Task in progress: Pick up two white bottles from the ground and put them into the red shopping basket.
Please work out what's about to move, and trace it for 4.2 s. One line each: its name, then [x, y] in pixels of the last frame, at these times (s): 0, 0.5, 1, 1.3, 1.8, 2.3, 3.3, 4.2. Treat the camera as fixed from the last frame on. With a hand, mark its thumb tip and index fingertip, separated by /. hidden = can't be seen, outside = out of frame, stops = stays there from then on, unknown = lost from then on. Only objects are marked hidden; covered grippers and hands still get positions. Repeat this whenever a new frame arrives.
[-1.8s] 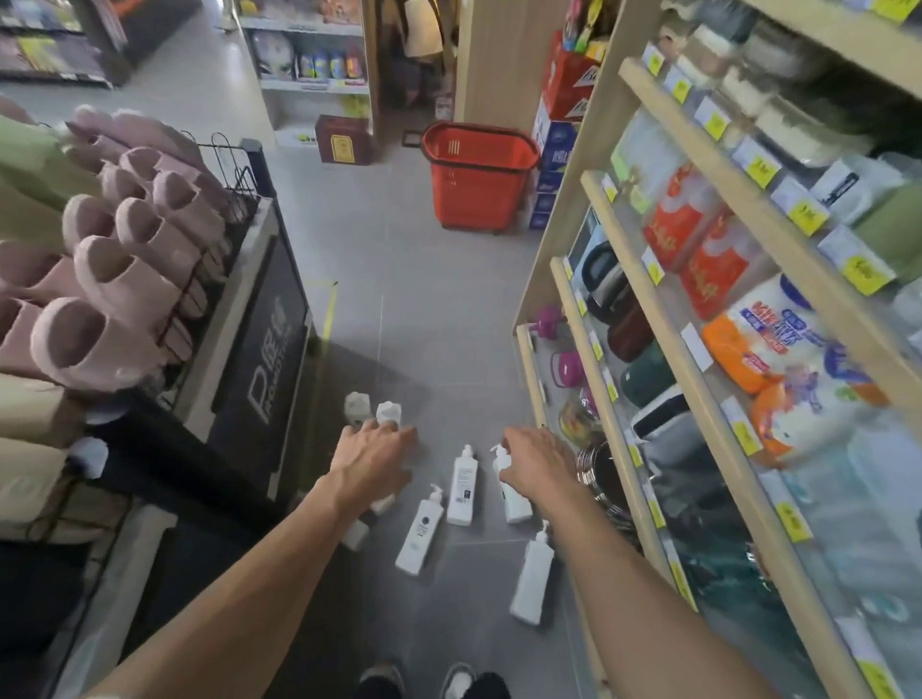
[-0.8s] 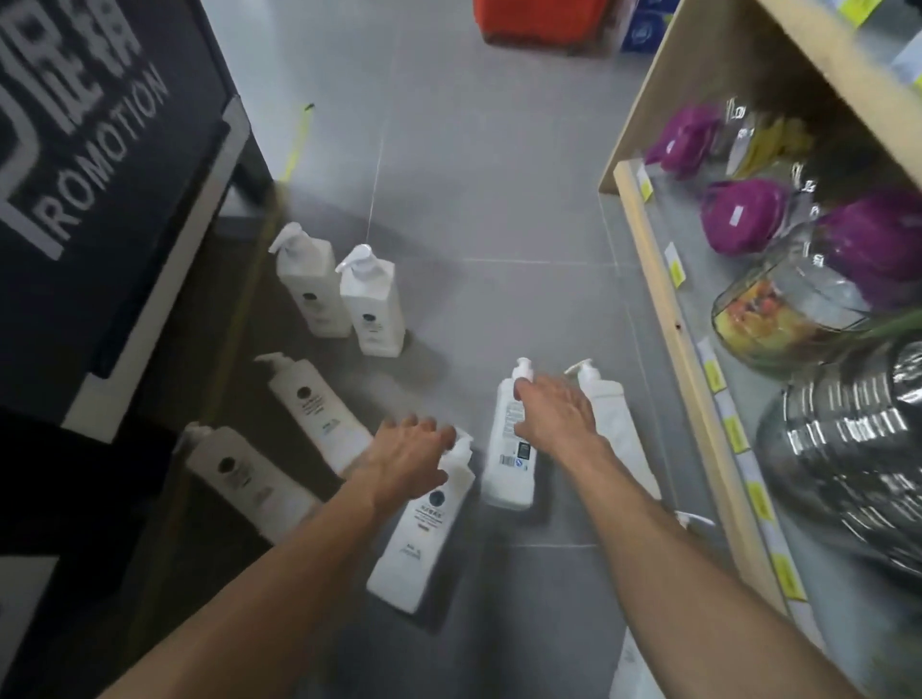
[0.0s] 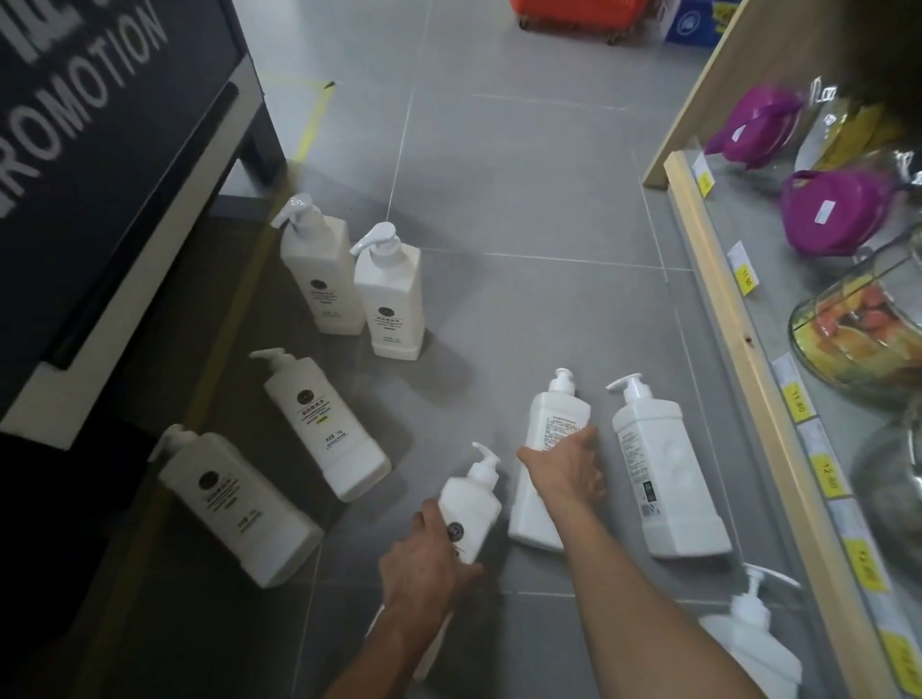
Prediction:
white pump bottle: [449, 548] [449, 510] hidden hidden hidden hidden hidden hidden
white pump bottle: [549, 464] [600, 460] hidden hidden hidden hidden hidden hidden
left hand: [486, 562]/[438, 508] [486, 519]/[434, 470] unknown
right hand: [520, 451]/[582, 439] [557, 449]/[621, 429] unknown

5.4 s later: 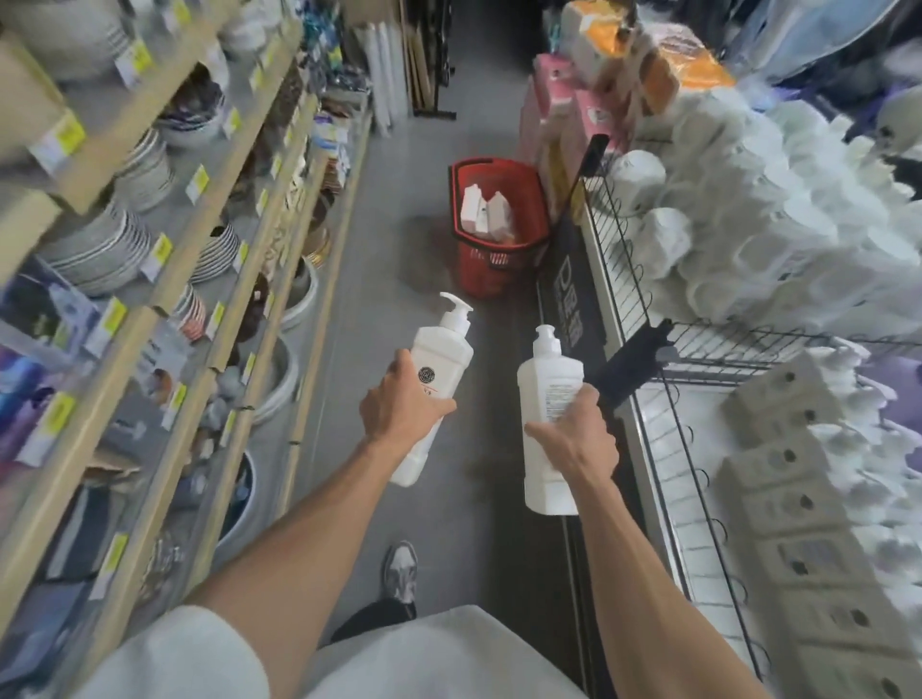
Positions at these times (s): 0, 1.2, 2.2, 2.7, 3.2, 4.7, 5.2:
white pump bottle: [431, 389] [421, 176] [423, 96] [455, 74] [477, 67] [510, 61] [507, 66]
white pump bottle: [550, 427] [504, 198] [482, 130] [507, 108] [513, 101] [510, 96] [499, 94]
left hand: [451, 403]/[408, 369] [434, 185]/[406, 163] [432, 106]/[415, 86] [464, 83]/[450, 64] [482, 73]/[477, 56] [509, 66]/[519, 54] [504, 70]/[520, 62]
right hand: [527, 424]/[574, 399] [491, 197]/[520, 184] [470, 129]/[499, 122] [496, 107]/[524, 101] [502, 95]/[530, 99] [507, 90]/[527, 98] [499, 88]/[514, 98]

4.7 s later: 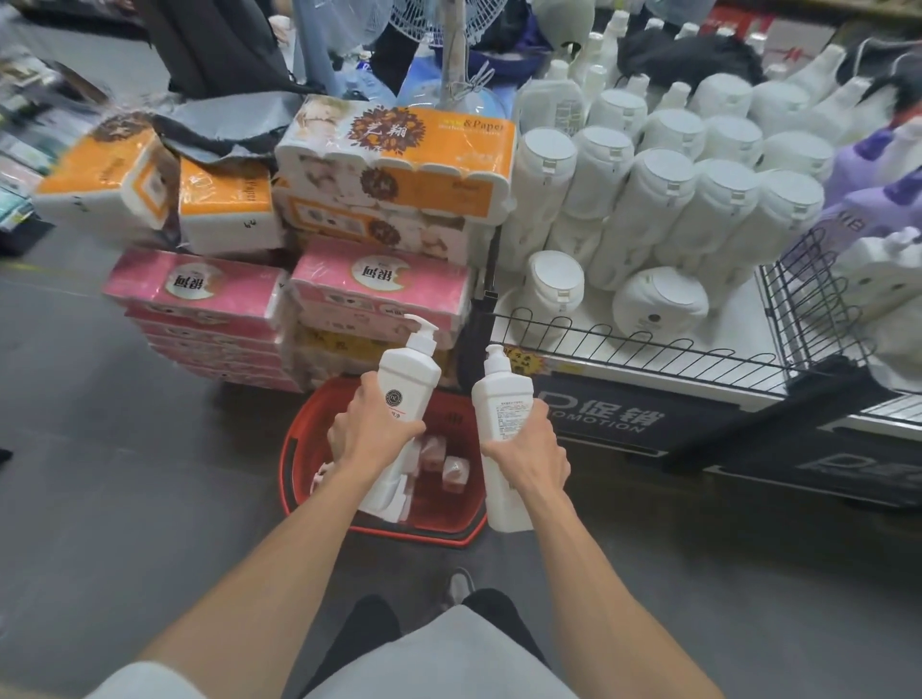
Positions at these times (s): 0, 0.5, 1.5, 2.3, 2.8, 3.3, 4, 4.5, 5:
white pump bottle: [396, 414] [370, 416] [411, 456] [425, 465] [425, 471] [427, 478] [424, 488] [425, 486] [427, 480]
white pump bottle: [504, 442] [467, 459] [457, 468] [453, 476] [453, 477] [452, 483] [441, 502] [441, 505] [449, 502]
left hand: [422, 421]/[378, 387] [396, 427]/[365, 385] [430, 459]/[403, 435] [441, 463]/[418, 445] [441, 468]/[416, 454] [436, 474]/[418, 462] [425, 476]/[429, 466] [425, 476]/[429, 465] [442, 453]/[450, 439]
right hand: [484, 444]/[528, 413] [452, 454]/[503, 434] [442, 466]/[479, 449] [442, 468]/[472, 460] [441, 470]/[472, 461] [443, 477]/[472, 467] [449, 487]/[453, 471] [452, 492]/[451, 484] [475, 468]/[474, 456]

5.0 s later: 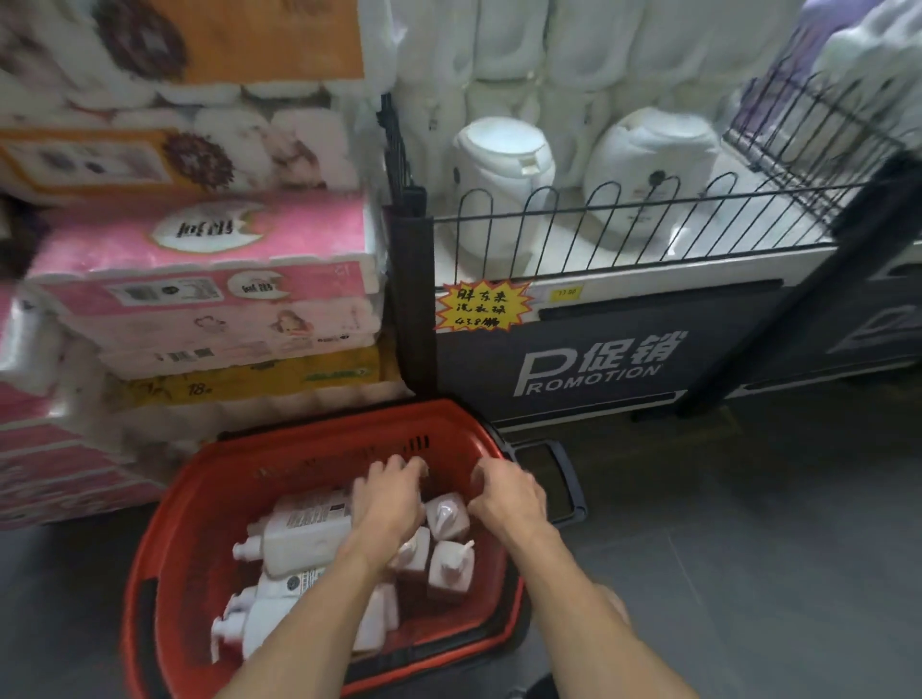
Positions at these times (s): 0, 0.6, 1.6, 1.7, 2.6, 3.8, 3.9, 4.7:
left hand: [420, 495]/[425, 468] [820, 400]/[834, 340] outside outside outside outside outside outside
right hand: [484, 498]/[474, 479] outside/[904, 452] unknown

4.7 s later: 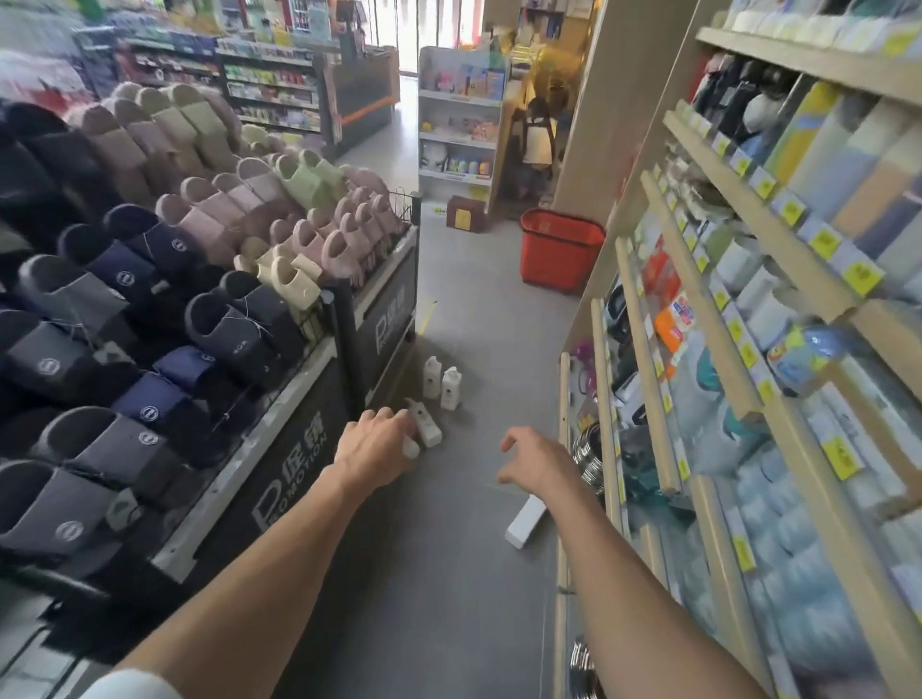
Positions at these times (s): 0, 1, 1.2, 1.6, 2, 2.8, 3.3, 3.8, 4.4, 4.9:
white pump bottle: [408, 444] [408, 444] [408, 444] [408, 444] [408, 444] [408, 444] [398, 437] [400, 439] [406, 386] [409, 294]
white pump bottle: [425, 422] [425, 422] [425, 422] [425, 422] [425, 422] [425, 422] [420, 421] [419, 424] [439, 378] [454, 297]
left hand: [409, 454]/[410, 427] [425, 301]/[422, 284] [424, 285]/[420, 269] [409, 303]/[406, 290] [401, 344]/[401, 335] [402, 418]/[394, 410] [405, 425]/[378, 418] [408, 429]/[385, 417] [417, 378]/[395, 358] [421, 288]/[396, 261]
right hand: [500, 476]/[504, 448] [484, 300]/[484, 289] [479, 284]/[476, 275] [450, 297]/[448, 291] [437, 335]/[434, 329] [421, 407]/[420, 400] [413, 420]/[420, 402] [411, 423]/[424, 408] [428, 374]/[445, 360] [442, 289]/[460, 278]

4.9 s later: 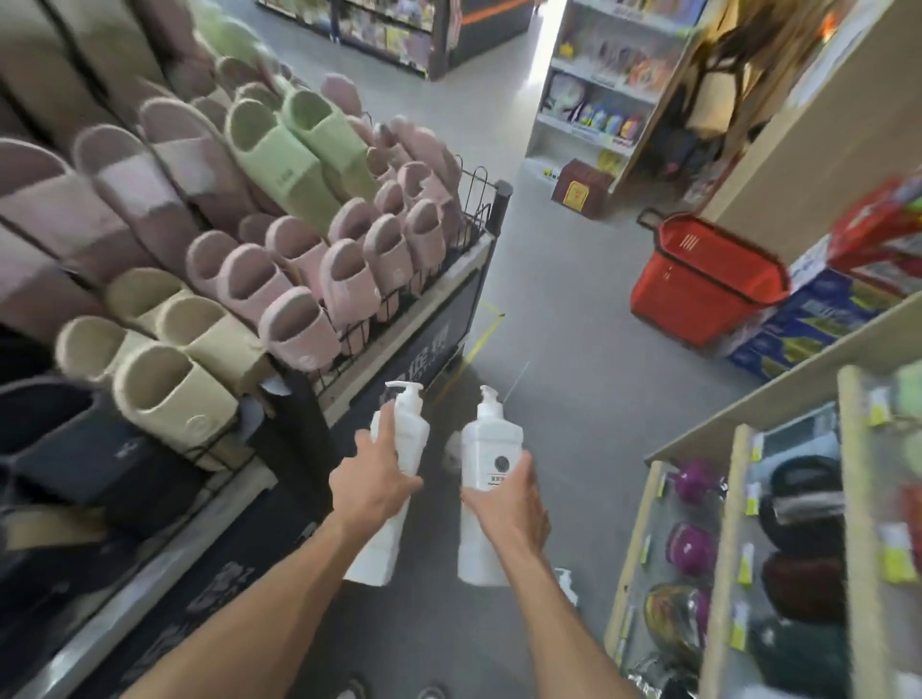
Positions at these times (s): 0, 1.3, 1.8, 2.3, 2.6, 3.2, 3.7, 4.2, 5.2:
white pump bottle: [388, 490] [171, 682] outside hidden hidden hidden hidden hidden hidden
white pump bottle: [490, 493] [381, 561] outside outside hidden hidden hidden hidden hidden
left hand: [420, 478]/[385, 403] [243, 618]/[110, 535] outside unknown
right hand: [463, 492]/[514, 461] [344, 578]/[402, 501] outside/[152, 653] outside unknown

